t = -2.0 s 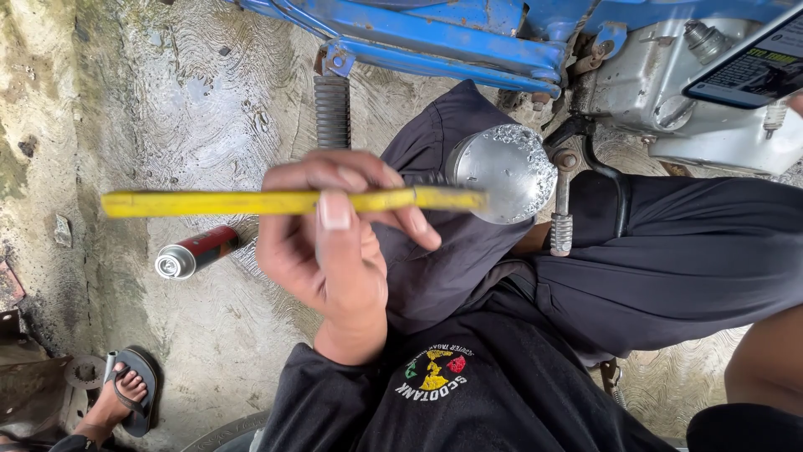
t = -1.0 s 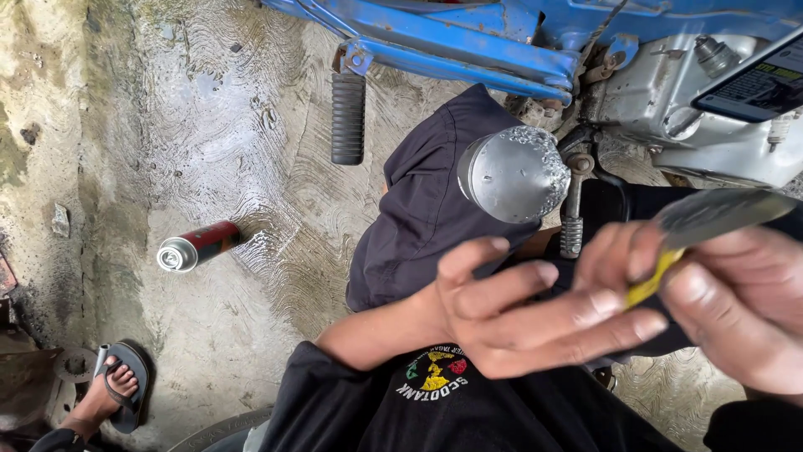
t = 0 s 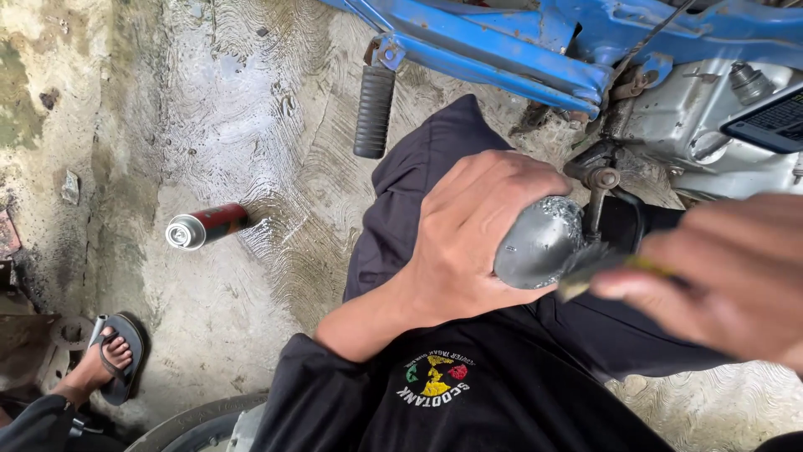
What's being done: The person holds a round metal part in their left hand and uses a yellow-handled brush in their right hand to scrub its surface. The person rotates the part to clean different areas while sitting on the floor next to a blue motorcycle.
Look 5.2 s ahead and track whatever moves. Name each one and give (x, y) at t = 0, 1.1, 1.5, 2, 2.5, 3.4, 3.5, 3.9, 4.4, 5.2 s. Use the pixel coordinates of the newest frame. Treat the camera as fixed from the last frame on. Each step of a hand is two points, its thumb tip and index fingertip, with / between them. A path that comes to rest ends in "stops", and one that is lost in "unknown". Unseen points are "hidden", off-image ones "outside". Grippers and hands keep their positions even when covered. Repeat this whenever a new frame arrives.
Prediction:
round silver metal piston: (538, 242) (647, 272) (624, 271) (565, 274) (567, 262) (561, 241) (552, 247) (541, 216) (547, 227) (551, 253)
yellow-handled wire brush: (615, 265) (714, 331) (715, 281) (672, 325) (655, 330) (643, 246) (592, 302) (601, 261) (599, 256) (586, 312)
left hand: (585, 247)/(561, 187) (702, 333)/(720, 237) (683, 335)/(711, 234) (662, 330)/(669, 254) (638, 330)/(645, 232) (617, 292)/(602, 196) (593, 286)/(589, 193) (580, 266)/(562, 168) (580, 264)/(569, 181) (595, 265)/(594, 208)
right hand: (606, 288)/(654, 258) (757, 251)/outside (729, 257)/outside (709, 281)/(750, 322) (683, 252)/(768, 306) (659, 221)/(735, 256) (632, 231)/(721, 262) (617, 207)/(711, 253) (620, 190)/(711, 251) (610, 254)/(688, 292)

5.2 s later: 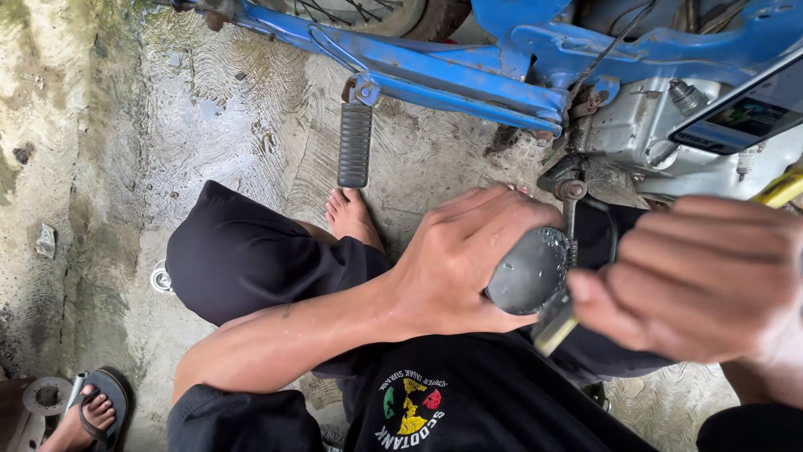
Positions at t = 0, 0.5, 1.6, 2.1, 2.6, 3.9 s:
yellow-handled wire brush: (565, 324) (565, 321) (586, 291) (583, 294) (582, 293) (563, 313)
right hand: (578, 268)/(653, 296) (579, 266)/(661, 291) (583, 254)/(664, 288) (571, 254)/(660, 285) (576, 249)/(660, 281) (572, 261)/(651, 278)

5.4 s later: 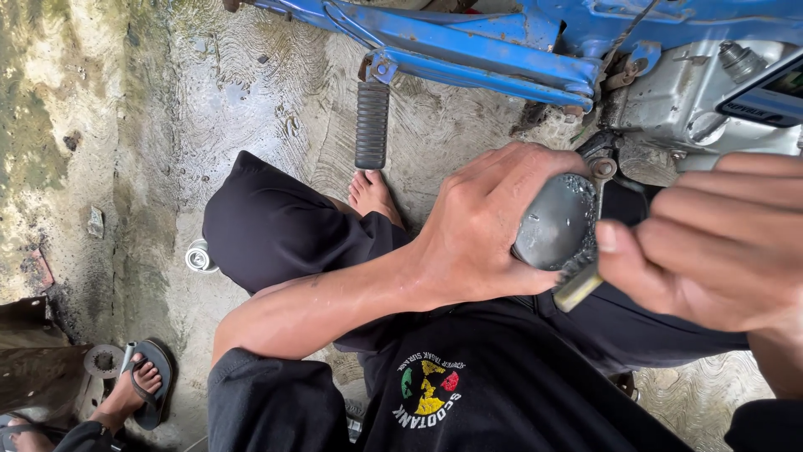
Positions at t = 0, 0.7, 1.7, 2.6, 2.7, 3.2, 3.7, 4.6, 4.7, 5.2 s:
yellow-handled wire brush: (590, 280) (615, 255) (623, 254) (622, 253) (620, 256) (614, 261) (615, 262) (597, 281) (629, 246) (626, 263)
left hand: (591, 246)/(580, 173) (592, 245)/(582, 157) (598, 249)/(590, 158) (597, 251)/(589, 162) (598, 249)/(588, 164) (593, 249)/(587, 162) (599, 248)/(587, 166) (592, 248)/(589, 171) (603, 251)/(590, 169) (605, 261)/(596, 180)
right hand: (619, 211)/(706, 244) (640, 184)/(712, 230) (644, 192)/(722, 237) (643, 196)/(718, 241) (639, 196)/(715, 240) (627, 206)/(709, 247) (630, 207)/(714, 249) (629, 212)/(716, 249) (640, 205)/(723, 239) (637, 216)/(714, 245)

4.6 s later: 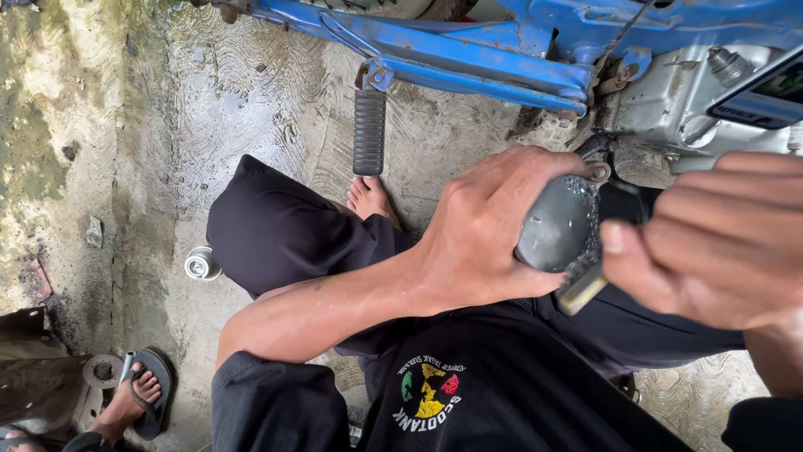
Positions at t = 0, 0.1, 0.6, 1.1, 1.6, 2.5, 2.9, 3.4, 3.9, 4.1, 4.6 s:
round silver metal piston: (557, 225) (561, 223) (560, 232) (565, 253) (568, 258) (563, 262) (566, 259) (569, 257) (580, 276) (588, 250) (576, 250)
yellow-handled wire brush: (593, 282) (624, 247) (622, 264) (628, 277) (634, 276) (607, 310) (626, 285) (623, 289) (632, 256) (661, 228) (643, 209)
left hand: (588, 250)/(582, 174) (599, 253)/(583, 172) (601, 263)/(590, 182) (587, 302)/(604, 228) (588, 306)/(603, 231) (582, 307)/(602, 232) (585, 309)/(599, 228) (589, 300)/(604, 217) (602, 228)/(618, 200) (596, 221)/(613, 184) (595, 233)/(603, 185)
right hand: (623, 214)/(710, 248) (634, 207)/(717, 239) (631, 217)/(708, 244) (627, 252)/(690, 258) (627, 241)/(700, 253) (614, 260)/(696, 261) (618, 254)/(693, 253) (625, 246)/(700, 253) (653, 185)/(719, 241) (679, 160)/(735, 231) (662, 156)/(742, 230)

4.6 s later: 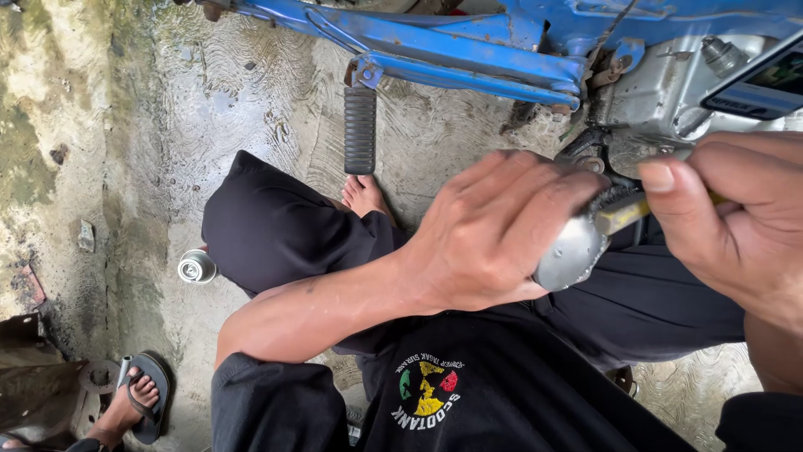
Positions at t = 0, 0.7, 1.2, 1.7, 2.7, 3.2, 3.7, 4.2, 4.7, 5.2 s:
round silver metal piston: (570, 251) (541, 222) (550, 238) (547, 234) (556, 261) (548, 244) (536, 232) (546, 261) (543, 256) (531, 237)
yellow-handled wire brush: (637, 207) (649, 207) (611, 206) (609, 203) (597, 213) (601, 207) (598, 217) (585, 219) stops
left hand: (589, 234)/(597, 184) (572, 226)/(560, 166) (564, 205)/(567, 141) (568, 208)/(555, 125) (576, 226)/(576, 143) (586, 263)/(551, 126) (579, 251)/(546, 124) (562, 260)/(551, 145) (568, 271)/(549, 146) (578, 268)/(538, 126)
right hand: (656, 154)/(738, 228) (619, 222)/(623, 182) (621, 219)/(626, 179) (612, 220)/(616, 181) (608, 223)/(615, 191) (609, 213)/(613, 187) (604, 220)/(614, 190) (594, 226)/(601, 193) (595, 220)/(605, 191) (597, 219)/(608, 190)

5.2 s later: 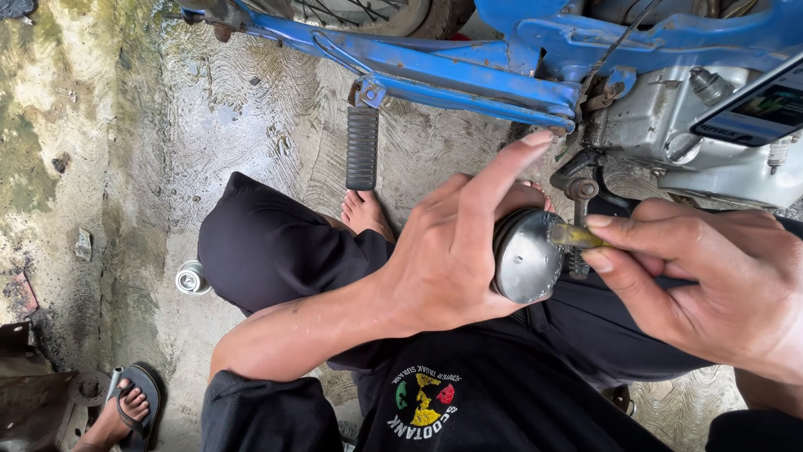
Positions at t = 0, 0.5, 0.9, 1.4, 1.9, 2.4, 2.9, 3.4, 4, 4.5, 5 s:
round silver metal piston: (528, 256) (537, 273) (530, 261) (535, 270) (532, 262) (535, 268) (529, 259) (534, 265) (535, 265) (530, 256) (505, 227)
left hand: (574, 287)/(535, 151) (567, 292)/(543, 162) (568, 284)/(537, 155) (566, 275)/(536, 163) (559, 270)/(540, 159) (568, 280)/(539, 159) (575, 295)/(532, 153) (565, 281)/(538, 160) (563, 282)/(541, 162) (574, 277)/(524, 151) (564, 251)/(482, 130)

